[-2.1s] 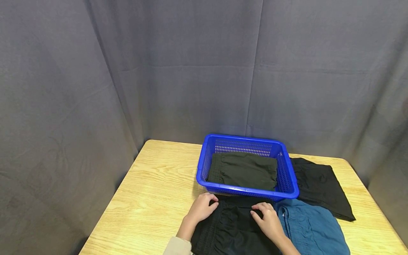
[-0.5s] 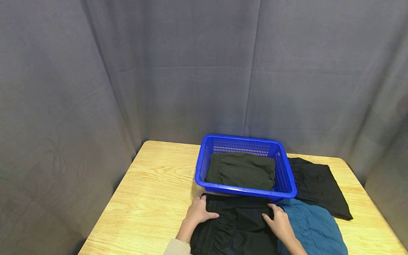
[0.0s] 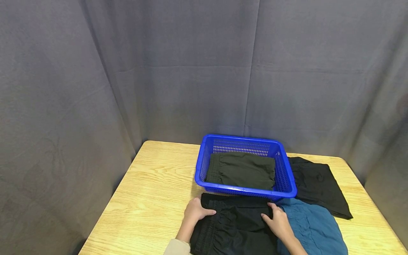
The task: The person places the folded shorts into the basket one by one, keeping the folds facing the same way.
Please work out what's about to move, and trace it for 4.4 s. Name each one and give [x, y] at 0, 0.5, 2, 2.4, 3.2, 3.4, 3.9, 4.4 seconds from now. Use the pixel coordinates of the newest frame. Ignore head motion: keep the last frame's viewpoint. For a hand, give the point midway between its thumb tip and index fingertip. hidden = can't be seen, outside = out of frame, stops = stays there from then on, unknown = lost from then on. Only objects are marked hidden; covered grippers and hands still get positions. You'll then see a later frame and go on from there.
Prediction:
left hand: [209, 201] [209, 204] [220, 204] [219, 205] [218, 210] stops
right hand: [263, 204] [265, 204] [259, 202] [257, 203] [254, 208] stops

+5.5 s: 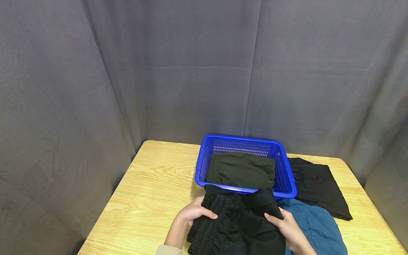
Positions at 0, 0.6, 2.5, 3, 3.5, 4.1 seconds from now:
black folded shorts: [238, 222] [240, 220] [247, 212] [249, 205] [250, 199] [251, 191]
left hand: [219, 205] [220, 202] [224, 187] [227, 181] [229, 177] [231, 169]
right hand: [259, 206] [261, 205] [271, 190] [273, 184] [273, 179] [274, 174]

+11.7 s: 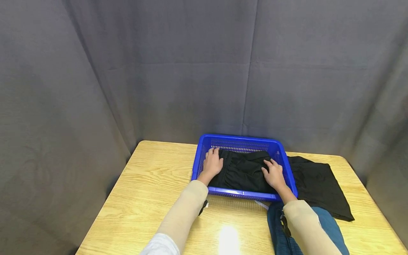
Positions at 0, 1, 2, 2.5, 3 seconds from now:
left hand: [220, 153] [232, 173] unknown
right hand: [260, 162] [246, 177] [255, 177] [256, 175] [257, 173]

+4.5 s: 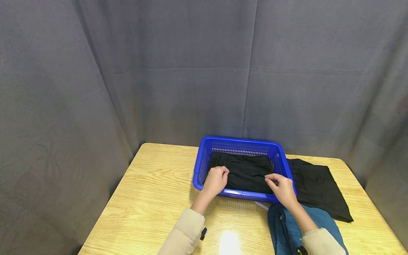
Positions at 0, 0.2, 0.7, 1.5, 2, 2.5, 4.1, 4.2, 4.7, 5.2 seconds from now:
left hand: [227, 170] [228, 172] [231, 180] [232, 189] [232, 190] [232, 191] [237, 195] [239, 197] [249, 205] [255, 213]
right hand: [263, 176] [263, 178] [262, 183] [262, 193] [266, 196] [277, 196] [302, 203] [303, 204] [304, 206] [305, 209]

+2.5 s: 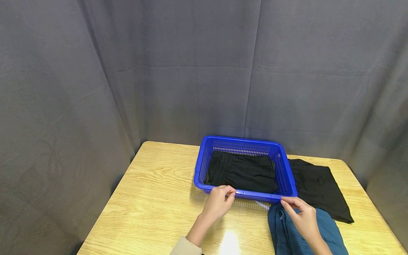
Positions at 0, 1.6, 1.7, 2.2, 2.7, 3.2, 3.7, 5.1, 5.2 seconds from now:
left hand: [233, 190] [237, 194] [240, 196] [250, 204] [255, 212] [258, 219] [260, 224] [263, 225] [265, 226]
right hand: [278, 196] [303, 203] [304, 204] [305, 206] [306, 209] [307, 214] [306, 217] [319, 220] [320, 220]

